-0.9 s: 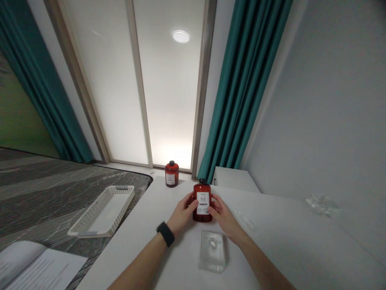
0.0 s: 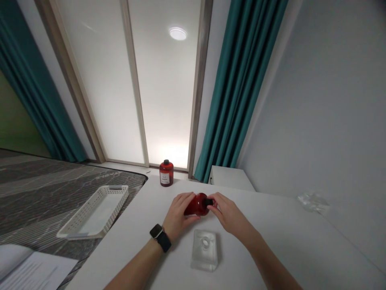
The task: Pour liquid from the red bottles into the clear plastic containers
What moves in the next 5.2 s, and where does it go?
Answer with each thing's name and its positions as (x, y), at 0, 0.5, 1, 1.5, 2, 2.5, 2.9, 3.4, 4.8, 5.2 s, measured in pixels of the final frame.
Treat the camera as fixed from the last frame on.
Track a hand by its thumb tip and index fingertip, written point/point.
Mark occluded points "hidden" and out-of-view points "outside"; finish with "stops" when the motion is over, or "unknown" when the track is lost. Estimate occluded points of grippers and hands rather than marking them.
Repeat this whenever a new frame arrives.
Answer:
red bottle with black cap and white label: (198, 205) (193, 202) (192, 206) (190, 206) (187, 199) (149, 182) (149, 177) (151, 175) stops
left hand: (200, 217)/(197, 195) (195, 207)/(189, 190) (194, 201)/(191, 190) (192, 200)/(189, 190) (189, 197)/(184, 183) (151, 184)/(146, 173) (153, 180)/(147, 168) (154, 188)/(150, 176) (154, 187)/(150, 178) (149, 188)/(142, 176)
right hand: (209, 206)/(205, 203) (209, 200)/(205, 188) (200, 207)/(200, 195) (203, 202)/(201, 195) (208, 206)/(206, 201) (207, 209)/(205, 205) stops

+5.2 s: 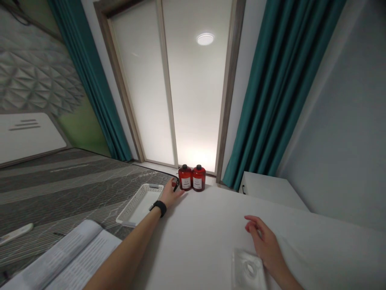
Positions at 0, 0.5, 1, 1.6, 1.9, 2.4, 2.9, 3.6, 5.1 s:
white pump cap with tube: (296, 250) (296, 250) (296, 250) (300, 249) (300, 250) (293, 246) (276, 250) (267, 254) (253, 250)
left hand: (183, 191)/(176, 179) (222, 216)/(225, 210) outside/(245, 241) outside/(244, 257) outside/(244, 256) outside/(245, 255) outside/(246, 256) outside/(247, 253) (246, 284)/(248, 242)
right hand: (248, 223)/(245, 219) (258, 223)/(252, 218) (265, 247)/(257, 241) (302, 253)/(302, 245) (301, 255)/(304, 250) (293, 246)/(289, 238) (288, 251)/(282, 242) (270, 263)/(263, 252) (257, 266)/(258, 235)

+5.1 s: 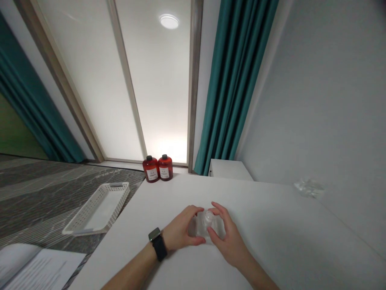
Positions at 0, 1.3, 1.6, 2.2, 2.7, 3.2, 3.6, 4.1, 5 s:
left hand: (203, 243)/(206, 211) (205, 221)/(210, 214) (208, 221)/(210, 214) (204, 222)/(204, 214) (205, 239)/(205, 201) (201, 240)/(202, 214) (201, 239)/(202, 215) (201, 240)/(202, 215) (198, 236)/(200, 212)
right hand: (211, 227)/(212, 204) (208, 234)/(208, 206) (220, 221)/(211, 213) (213, 222)/(208, 214) (209, 222)/(209, 213) (207, 223)/(215, 197) (208, 226)/(212, 199) (210, 222)/(213, 201) (207, 221)/(211, 197)

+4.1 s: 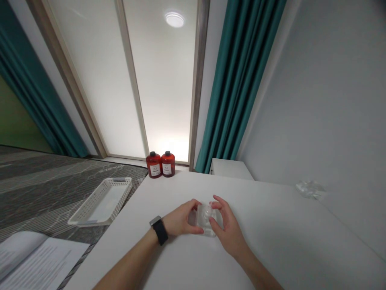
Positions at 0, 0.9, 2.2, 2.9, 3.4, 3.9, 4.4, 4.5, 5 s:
clear square plastic container: (207, 220) (207, 221) (207, 221) (206, 221) (206, 221) (207, 221) (213, 208) (215, 206) (241, 197)
white pump cap with tube: (209, 212) (208, 212) (208, 212) (207, 213) (207, 215) (208, 205) (213, 200) (217, 199) (242, 191)
left hand: (202, 235)/(203, 211) (200, 230)/(201, 207) (198, 230)/(202, 207) (201, 231)/(201, 208) (202, 238)/(204, 208) (203, 221)/(203, 202) (209, 218)/(209, 196) (212, 216)/(212, 194) (239, 204)/(237, 186)
right hand: (211, 217)/(214, 198) (209, 216)/(213, 194) (210, 216)/(204, 207) (207, 217)/(202, 209) (210, 225)/(207, 203) (211, 221)/(216, 195) (220, 218)/(219, 192) (226, 216)/(224, 192) (258, 203)/(251, 201)

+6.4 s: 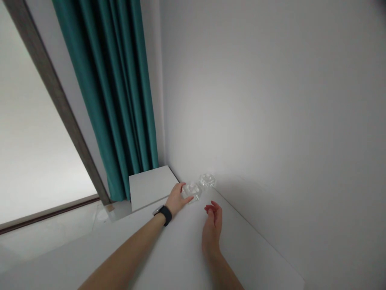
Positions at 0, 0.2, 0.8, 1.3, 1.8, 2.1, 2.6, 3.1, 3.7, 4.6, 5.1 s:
clear square plastic container: (192, 191) (195, 187) (196, 185) (196, 184) (197, 183) (199, 187) stops
white pump cap with tube: (192, 188) (196, 184) (197, 181) (197, 181) (197, 181) stops
left hand: (192, 197)/(187, 185) (195, 192)/(191, 181) (199, 189)/(194, 179) (198, 189)/(194, 179) (198, 189)/(194, 179) (198, 193)/(191, 177) (181, 207)/(180, 199) (143, 226)/(145, 224) outside outside outside
right hand: (212, 210)/(211, 202) (212, 210)/(210, 203) (207, 208)/(209, 201) (206, 208)/(209, 201) (207, 208)/(210, 201) (207, 208)/(210, 201) (206, 209)/(208, 200) (184, 216)/(188, 203) outside/(74, 282) outside outside

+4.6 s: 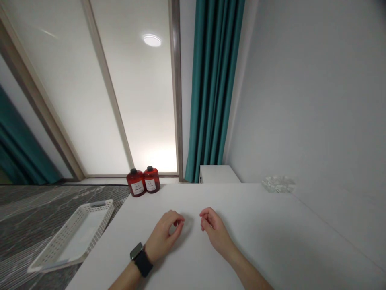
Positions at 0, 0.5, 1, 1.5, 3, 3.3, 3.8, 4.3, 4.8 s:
clear square plastic container: (273, 184) (273, 184) (273, 184) (273, 184) (273, 184) (273, 184) (273, 184) (271, 182) (229, 195)
white pump cap with tube: (274, 180) (274, 180) (274, 180) (274, 180) (274, 180) (274, 180) (274, 180) (272, 178) (228, 190)
clear square plastic container: (286, 184) (286, 184) (286, 184) (286, 184) (286, 184) (286, 184) (286, 184) (283, 182) (241, 194)
left hand: (182, 223)/(184, 225) (182, 223)/(184, 228) (181, 224)/(183, 229) (181, 227)/(184, 231) (184, 230)/(187, 234) (198, 223)/(201, 223) (260, 188)/(254, 176) (273, 188)/(269, 177) (227, 202)/(229, 186)
right hand: (202, 219)/(200, 218) (198, 224)/(199, 226) (198, 227)/(197, 229) (197, 226)/(197, 229) (196, 229)/(194, 227) (208, 225)/(203, 222) (285, 188)/(279, 181) (281, 189)/(275, 181) (242, 206)/(232, 194)

